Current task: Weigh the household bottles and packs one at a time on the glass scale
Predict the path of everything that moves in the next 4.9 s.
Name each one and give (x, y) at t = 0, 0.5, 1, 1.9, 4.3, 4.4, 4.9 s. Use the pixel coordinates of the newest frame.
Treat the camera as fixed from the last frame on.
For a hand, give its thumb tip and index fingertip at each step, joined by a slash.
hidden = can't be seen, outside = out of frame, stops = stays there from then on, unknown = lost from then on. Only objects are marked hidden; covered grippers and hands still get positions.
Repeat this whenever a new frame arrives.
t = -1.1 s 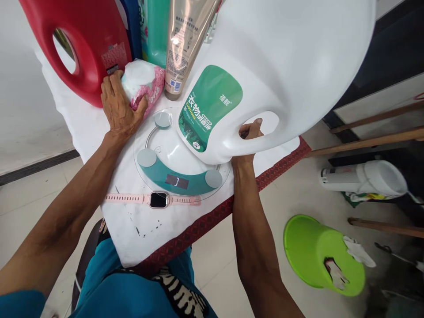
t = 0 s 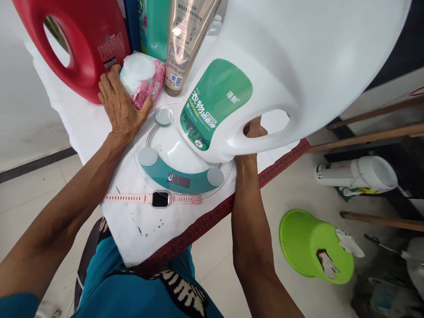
white jug with green label: (278, 75) (269, 75) (259, 79) outside outside stops
small clear bottle with white cap: outside outside outside outside outside (327, 50) (212, 118)
left hand: (150, 102)/(115, 69) (149, 92)/(119, 71) (144, 107)/(122, 77) (129, 121)/(111, 116) (127, 123)/(113, 120) (125, 123)/(111, 119) (122, 121)/(111, 115)
right hand: (248, 109)/(248, 134) (333, 110)/(266, 125) (289, 90)/(263, 134) outside (321, 7)/(337, 10) (291, 44)/(311, 38) (181, 128)/(201, 100)

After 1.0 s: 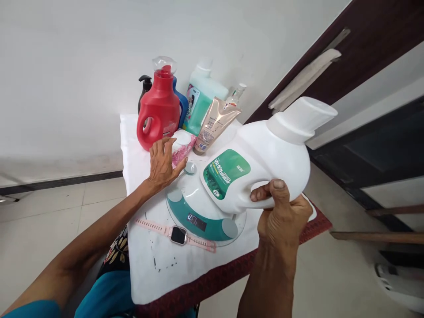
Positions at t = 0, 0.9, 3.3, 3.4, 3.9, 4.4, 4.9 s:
white jug with green label: (260, 163) (273, 119) (239, 106) stops
small clear bottle with white cap: (235, 96) (235, 96) (315, 140) (298, 159) (231, 177) stops
left hand: (183, 159)/(176, 141) (172, 165)/(158, 158) (169, 166)/(158, 161) (167, 165)/(158, 160) (164, 163)/(158, 158) (167, 158)/(161, 154) (206, 154)/(203, 155)
right hand: (274, 174)/(266, 195) (290, 109)/(284, 126) (290, 139)/(303, 140) (276, 152)/(289, 150) (209, 178)/(224, 164) (297, 167)/(265, 169) (275, 166)/(259, 179)

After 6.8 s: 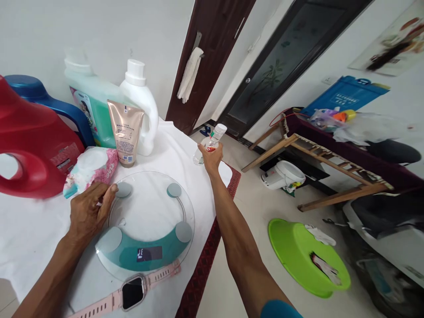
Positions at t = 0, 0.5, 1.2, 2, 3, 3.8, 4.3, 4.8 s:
white jug with green label: (140, 106) (140, 106) (143, 108) (167, 166) (172, 167) (172, 167) (164, 168) (183, 107)
left hand: (113, 186)/(114, 196) (113, 187)/(110, 202) (114, 187)/(110, 205) (110, 185)/(110, 200) (111, 183)/(113, 195) (187, 231)/(180, 211) (207, 191)/(189, 197) (207, 83)/(175, 129)
right hand: (198, 143)/(212, 143) (196, 138)/(218, 129) (140, 103)/(147, 117) (172, 171)/(192, 195) (216, 179)/(208, 198) (214, 178)/(201, 194) (214, 179)/(201, 193) (216, 181)/(203, 193)

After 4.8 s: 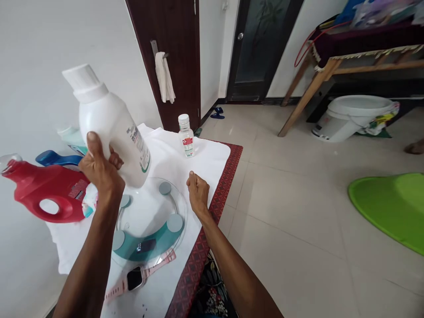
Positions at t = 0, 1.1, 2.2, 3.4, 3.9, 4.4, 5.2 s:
beige-gold squeeze tube: (108, 161) (108, 161) (107, 162) (125, 180) stops
white jug with green label: (114, 134) (160, 123) (142, 144) stops
left hand: (90, 125)/(104, 154) (156, 118)/(161, 131) (123, 152)/(104, 161) (73, 197)/(86, 191) (74, 204)/(90, 200) (133, 302)/(135, 278) (124, 289)/(124, 294)
right hand: (192, 172)/(188, 186) (193, 174)/(190, 191) (187, 174)/(187, 191) (173, 155)/(179, 170) (176, 161)/(179, 176) (179, 163)/(179, 175) (180, 162)/(179, 174)

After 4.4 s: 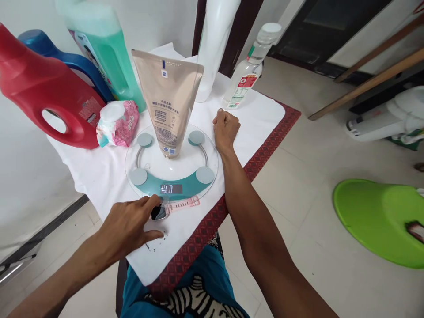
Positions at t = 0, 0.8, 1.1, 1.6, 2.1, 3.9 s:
beige-gold squeeze tube: (168, 102) (168, 102) (168, 102) (168, 106) (193, 23) (200, 8)
left hand: (154, 228)/(156, 211) (143, 216)/(143, 220) (151, 218)/(151, 223) (184, 139)/(156, 111) (200, 59)/(177, 32) unknown

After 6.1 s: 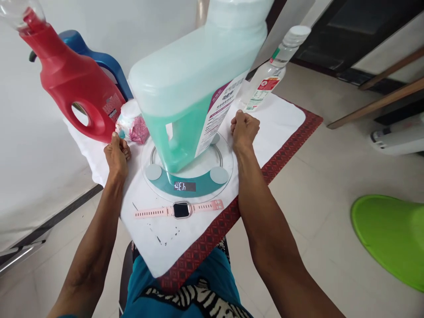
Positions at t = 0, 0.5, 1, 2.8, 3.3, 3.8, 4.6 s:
translucent jug of green liquid: (192, 97) (192, 97) (178, 97) (196, 50) stops
pink and white wipes pack: (132, 124) (132, 124) (132, 124) (132, 124) (139, 119) (138, 112) (183, 148)
left hand: (110, 123)/(119, 146) (118, 122)/(124, 149) (192, 110)/(164, 142) (153, 106)/(129, 83) (140, 122)/(125, 114) (142, 115)/(120, 103) (148, 111)/(147, 123)

